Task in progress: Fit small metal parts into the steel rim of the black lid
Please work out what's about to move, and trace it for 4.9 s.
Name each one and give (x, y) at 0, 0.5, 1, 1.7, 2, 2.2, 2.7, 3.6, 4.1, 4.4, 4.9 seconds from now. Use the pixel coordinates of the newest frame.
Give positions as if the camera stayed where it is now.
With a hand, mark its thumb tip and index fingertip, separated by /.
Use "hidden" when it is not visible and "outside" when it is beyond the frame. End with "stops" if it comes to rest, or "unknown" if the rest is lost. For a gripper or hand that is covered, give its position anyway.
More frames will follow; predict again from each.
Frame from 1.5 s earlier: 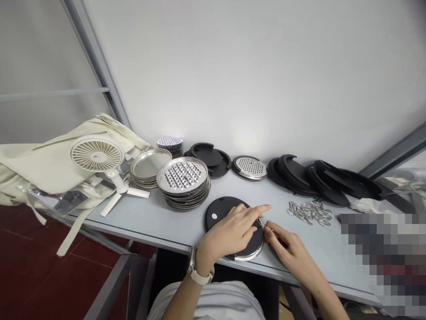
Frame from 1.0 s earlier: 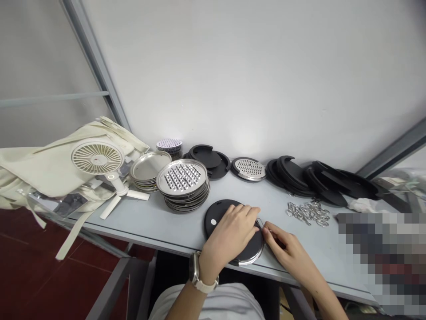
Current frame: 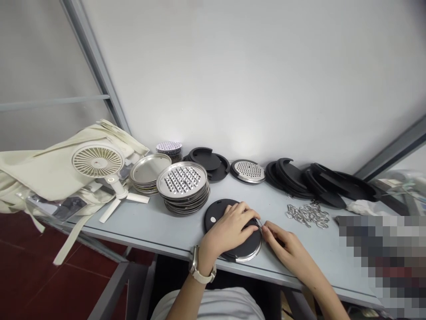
left hand: (258, 227)/(261, 220) (258, 227)/(260, 222) (257, 227)/(261, 225) (258, 226)/(269, 221) (258, 226)/(269, 220) (258, 226)/(270, 220) (257, 226)/(271, 219) (257, 225)/(273, 219) (257, 226)/(272, 220) (257, 226)/(267, 222) (257, 226)/(264, 222)

